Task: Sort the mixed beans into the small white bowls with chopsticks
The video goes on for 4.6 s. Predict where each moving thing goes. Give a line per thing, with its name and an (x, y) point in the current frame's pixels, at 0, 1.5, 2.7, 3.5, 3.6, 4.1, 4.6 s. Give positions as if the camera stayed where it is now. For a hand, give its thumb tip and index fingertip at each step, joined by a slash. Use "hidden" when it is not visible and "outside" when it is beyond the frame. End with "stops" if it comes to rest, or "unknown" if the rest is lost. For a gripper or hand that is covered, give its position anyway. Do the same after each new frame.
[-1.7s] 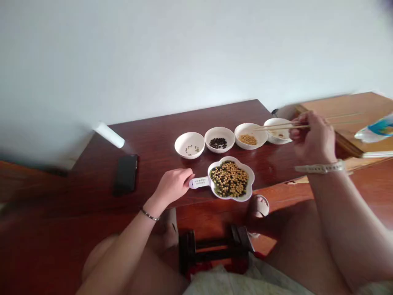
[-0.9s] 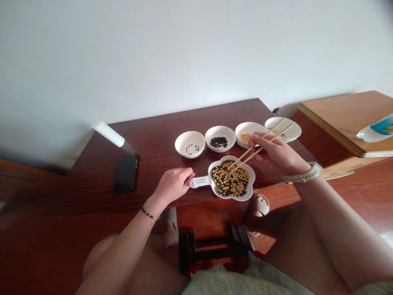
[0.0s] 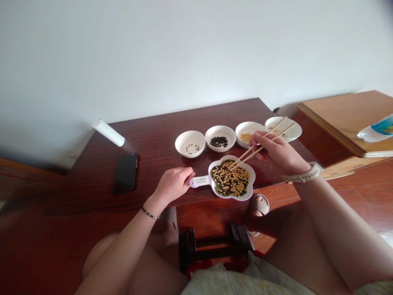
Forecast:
pair of wooden chopsticks: (261, 144) (264, 141) (276, 135) (260, 146) (260, 146) stops
right hand: (254, 134)/(254, 147) (258, 131)/(258, 144) (272, 123)/(272, 134) (252, 138)/(256, 153) (252, 138)/(257, 152) (253, 137)/(257, 152) (256, 135)/(256, 148)

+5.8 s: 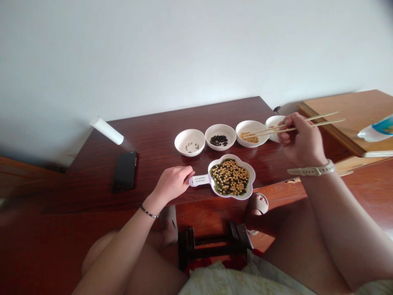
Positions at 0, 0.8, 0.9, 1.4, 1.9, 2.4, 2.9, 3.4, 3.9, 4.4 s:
pair of wooden chopsticks: (292, 126) (269, 141) (263, 144) (259, 145) (261, 145) (263, 143) (261, 144) (286, 128) (302, 124) (265, 145)
right hand: (290, 113)/(293, 124) (262, 130)/(262, 142) (256, 135)/(257, 149) (252, 137)/(255, 151) (254, 135)/(254, 149) (256, 133)/(257, 147) (254, 134)/(255, 147) (283, 117)/(284, 127) (300, 112)/(299, 121) (258, 135)/(258, 149)

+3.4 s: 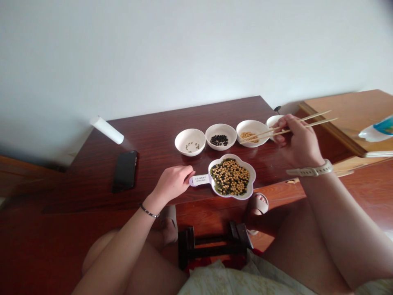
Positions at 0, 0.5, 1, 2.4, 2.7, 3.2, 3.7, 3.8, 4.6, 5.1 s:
pair of wooden chopsticks: (287, 128) (303, 124) (265, 145) (260, 148) (259, 149) (260, 149) (266, 142) (268, 139) (264, 140) (256, 144)
right hand: (284, 117)/(285, 126) (301, 111)/(300, 121) (258, 135)/(258, 149) (252, 138)/(254, 153) (251, 139)/(252, 154) (251, 139)/(253, 153) (261, 129)/(262, 143) (265, 125)/(267, 138) (260, 127)/(259, 140) (249, 135)/(251, 148)

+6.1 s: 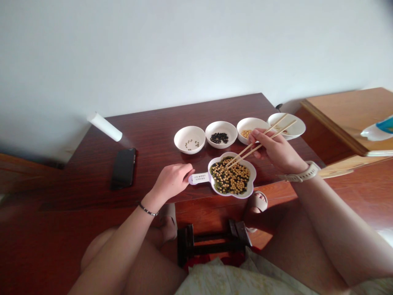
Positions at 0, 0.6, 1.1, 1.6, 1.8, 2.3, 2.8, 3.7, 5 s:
pair of wooden chopsticks: (259, 142) (301, 122) (298, 125) (262, 141) (257, 143) (255, 144) (257, 144) (255, 133) (243, 128)
right hand: (253, 131)/(252, 144) (301, 109)/(304, 119) (296, 112)/(298, 122) (256, 131)/(256, 143) (250, 133)/(251, 146) (248, 134)/(250, 148) (249, 133)/(250, 146) (255, 117)/(255, 131) (246, 112)/(241, 126)

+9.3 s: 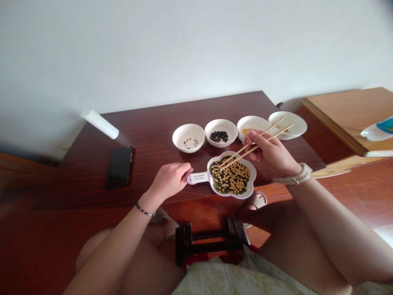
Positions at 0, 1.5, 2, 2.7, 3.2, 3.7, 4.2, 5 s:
pair of wooden chopsticks: (255, 143) (256, 145) (260, 143) (261, 140) (266, 123) (306, 121) (264, 143) (264, 141)
right hand: (250, 131)/(250, 145) (250, 134)/(250, 149) (255, 133)/(254, 147) (256, 128)/(255, 142) (267, 108)/(268, 120) (310, 106)/(308, 119) (258, 132)/(258, 146) (258, 128)/(260, 142)

